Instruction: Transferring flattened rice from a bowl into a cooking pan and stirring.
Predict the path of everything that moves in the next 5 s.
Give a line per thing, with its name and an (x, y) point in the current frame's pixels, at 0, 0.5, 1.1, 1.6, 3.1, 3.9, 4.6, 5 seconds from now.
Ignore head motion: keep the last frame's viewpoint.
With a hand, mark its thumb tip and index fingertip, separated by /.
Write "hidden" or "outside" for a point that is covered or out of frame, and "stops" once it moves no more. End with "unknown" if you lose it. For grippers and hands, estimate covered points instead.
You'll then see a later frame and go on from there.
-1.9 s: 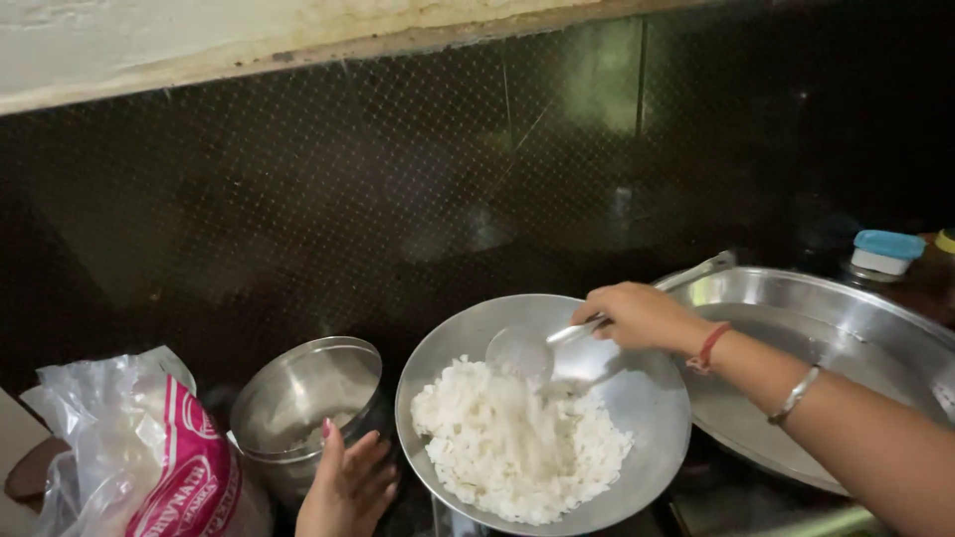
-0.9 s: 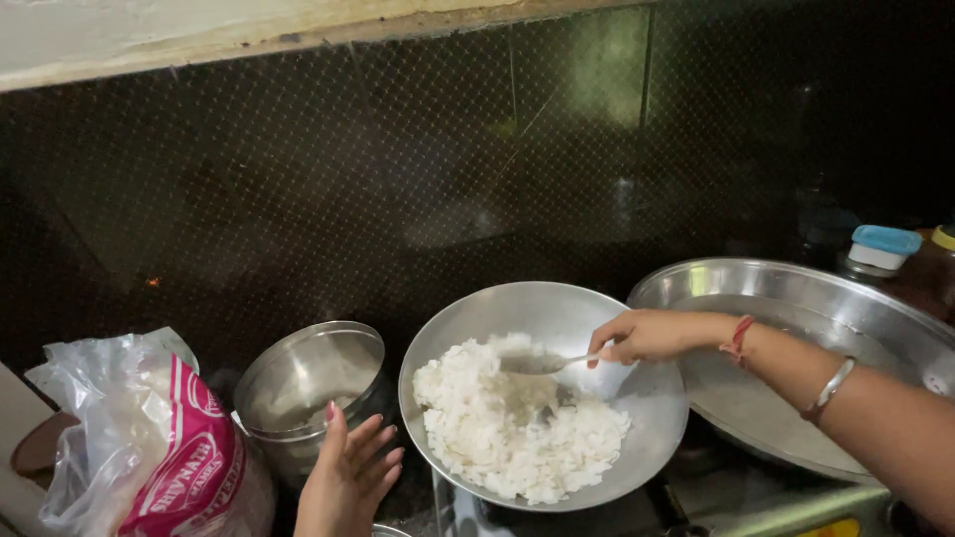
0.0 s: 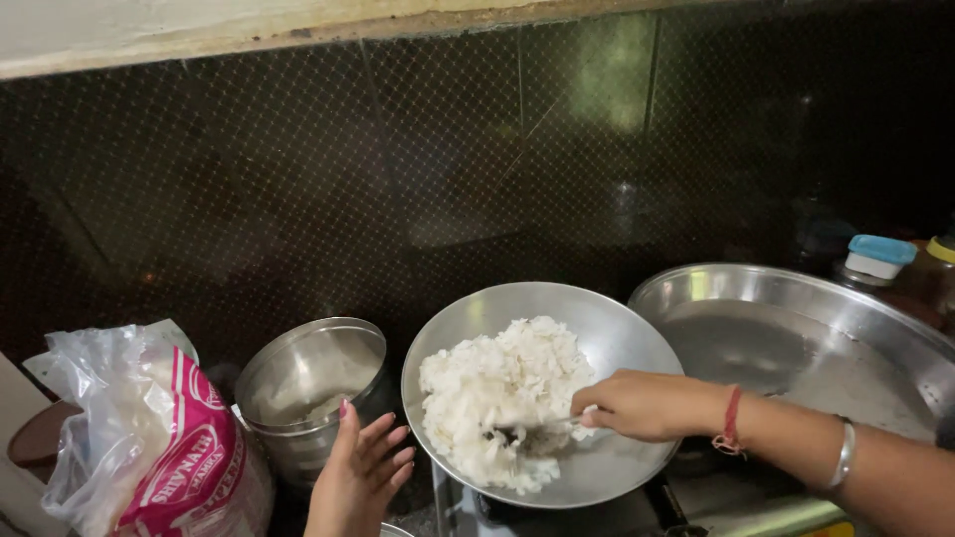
long-handled perforated steel spoon: (567, 422) (615, 347) (592, 281) (585, 337) (630, 314) (590, 383) (571, 411) (601, 338)
right hand: (587, 423)/(583, 420) (631, 353)/(627, 354) (612, 283)/(594, 277) (602, 333)/(584, 328) (641, 317)/(639, 314) (610, 382)/(600, 377) (589, 409)/(582, 415) (617, 344)/(608, 342)

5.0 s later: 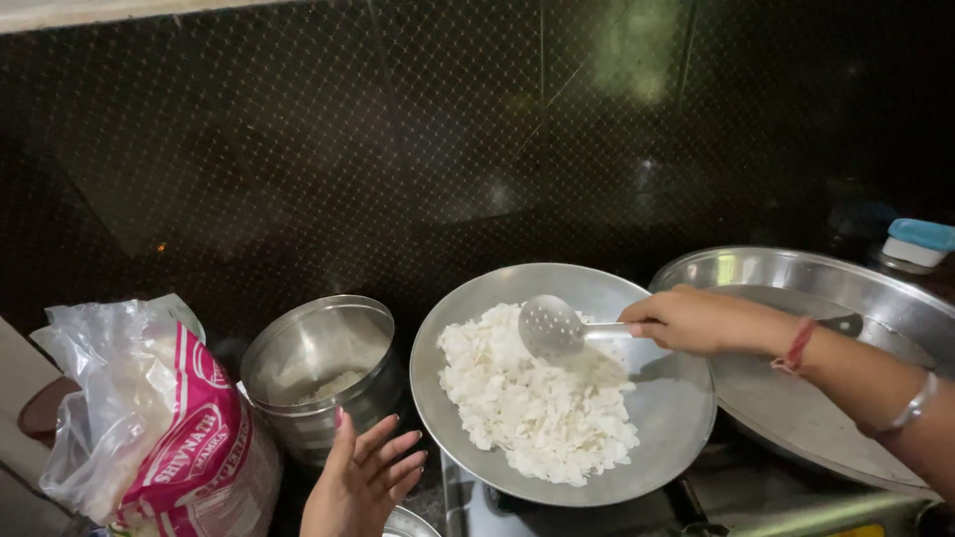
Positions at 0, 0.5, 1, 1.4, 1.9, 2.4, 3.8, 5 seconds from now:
long-handled perforated steel spoon: (612, 330) (619, 361) (566, 406) (600, 323) (614, 349) (654, 396) (622, 342) (618, 361)
left hand: (339, 408)/(390, 429) (347, 405)/(397, 428) (348, 401)/(399, 424) (348, 405)/(399, 427) (349, 406)/(399, 428) (356, 406)/(408, 429) (352, 408)/(400, 431) (359, 415)/(405, 436)
right hand: (630, 337)/(619, 334) (641, 357)/(624, 354) (589, 396)/(574, 395) (617, 330)/(600, 325) (629, 343)/(615, 340) (678, 382)/(654, 388) (640, 355)/(634, 341) (632, 370)/(615, 356)

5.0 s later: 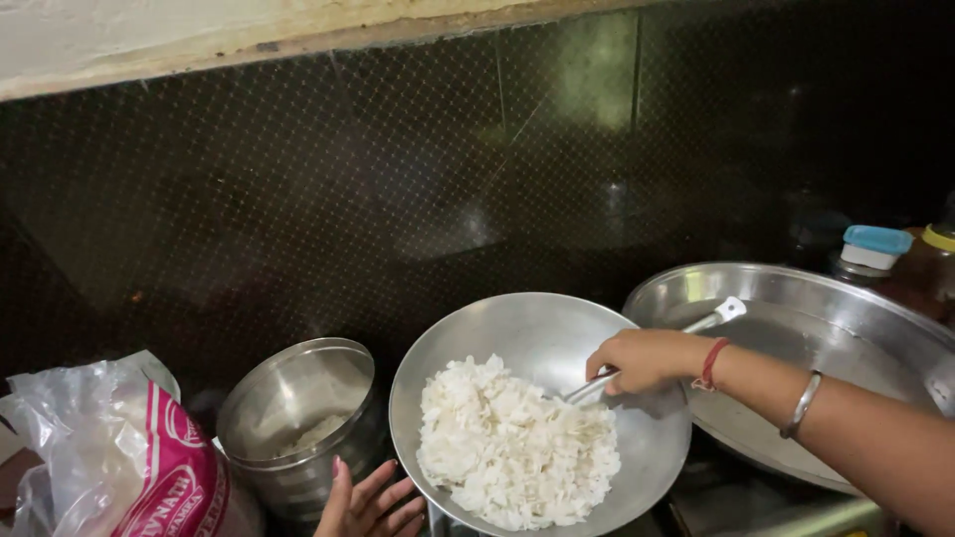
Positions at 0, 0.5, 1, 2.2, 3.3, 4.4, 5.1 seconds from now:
long-handled perforated steel spoon: (597, 383) (561, 402) (606, 332) (587, 375) (592, 373) (640, 383) (644, 366)
right hand: (611, 392)/(593, 378) (576, 407)/(575, 406) (620, 336)/(624, 351) (619, 372)/(561, 370) (633, 363)/(586, 367) (658, 395)/(630, 388) (665, 372)/(632, 362)

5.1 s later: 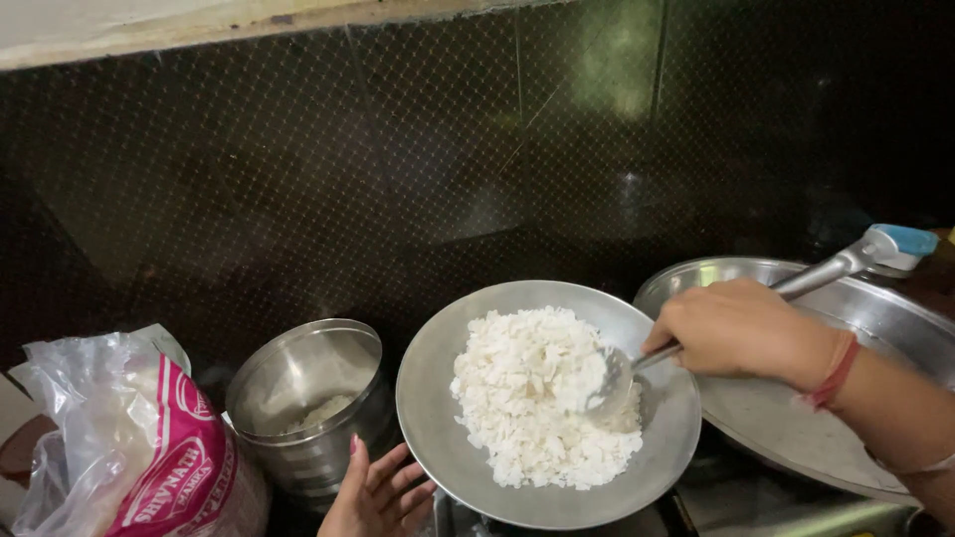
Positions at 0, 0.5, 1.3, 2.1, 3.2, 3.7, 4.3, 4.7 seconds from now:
long-handled perforated steel spoon: (660, 355) (634, 283) (602, 354) (579, 373) (594, 364) (643, 364) (567, 340) (564, 354)
right hand: (681, 361)/(647, 351) (667, 288)/(631, 276) (624, 361)/(595, 345) (611, 372)/(569, 360) (623, 357)/(581, 358) (684, 342)/(638, 358) (607, 334)/(567, 331) (602, 351)/(560, 349)

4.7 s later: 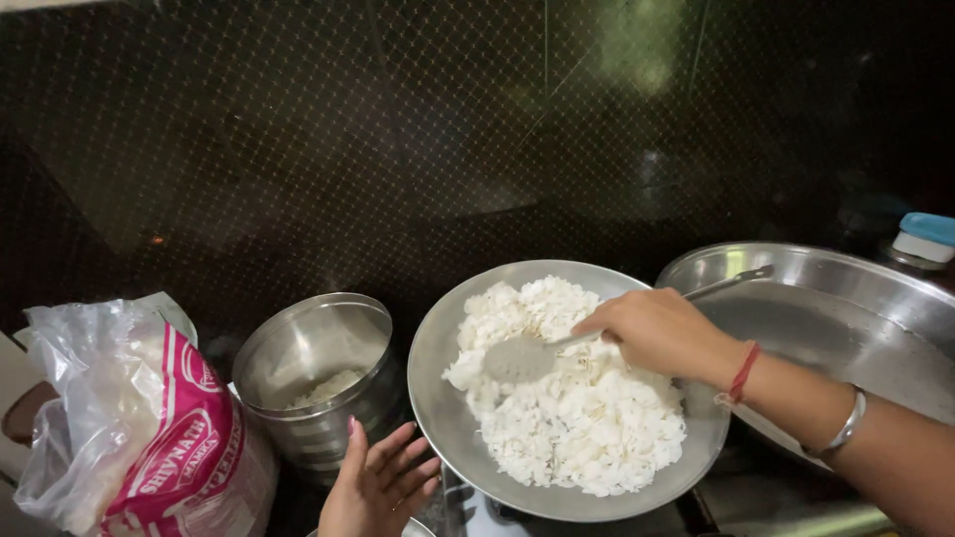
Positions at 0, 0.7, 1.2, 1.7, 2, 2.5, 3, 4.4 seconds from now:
long-handled perforated steel spoon: (579, 339) (577, 359) (613, 369) (664, 347) (613, 342) (629, 312) (638, 283) (620, 399)
round perforated steel sieve: (413, 530) (413, 530) (413, 530) (413, 530) (413, 530) hidden hidden outside
left hand: (350, 416)/(410, 434) (351, 417)/(410, 439) (352, 416)/(412, 436) (352, 419)/(413, 438) (354, 418)/(416, 437) (362, 419)/(418, 443) (376, 415)/(434, 431) outside
right hand: (619, 337)/(575, 333) (622, 354)/(578, 349) (654, 355)/(612, 355) (706, 324)/(658, 331) (651, 326)/(617, 328) (677, 301)/(635, 298) (687, 291)/(642, 277) (512, 408)/(501, 367)

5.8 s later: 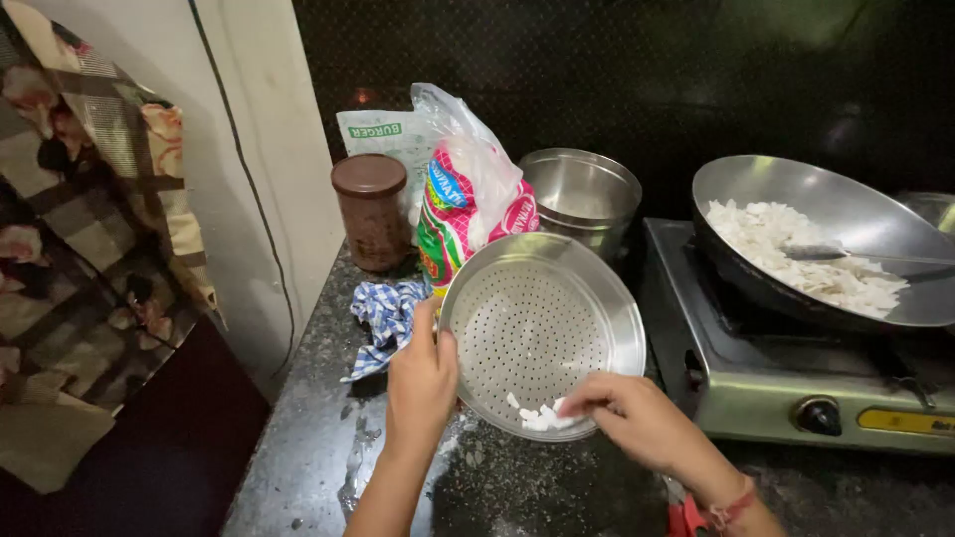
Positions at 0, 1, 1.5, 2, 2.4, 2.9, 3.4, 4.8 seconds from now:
round perforated steel sieve: (540, 337) (553, 389) (560, 383) (569, 401) (572, 398) (576, 393) (606, 360) (656, 250)
left hand: (444, 331)/(440, 301) (453, 365)/(465, 347) (457, 361)/(466, 336) (471, 366)/(475, 339) (471, 362)/(474, 336) (476, 359)/(477, 332) (500, 337)/(496, 313) (545, 226)/(550, 212)
right hand: (595, 414)/(566, 409) (613, 404)/(596, 403) (625, 424)/(609, 399) (590, 428)/(563, 379) (580, 413)/(581, 405) (615, 375)/(617, 362) (881, 181)/(894, 172) (666, 305)/(618, 301)

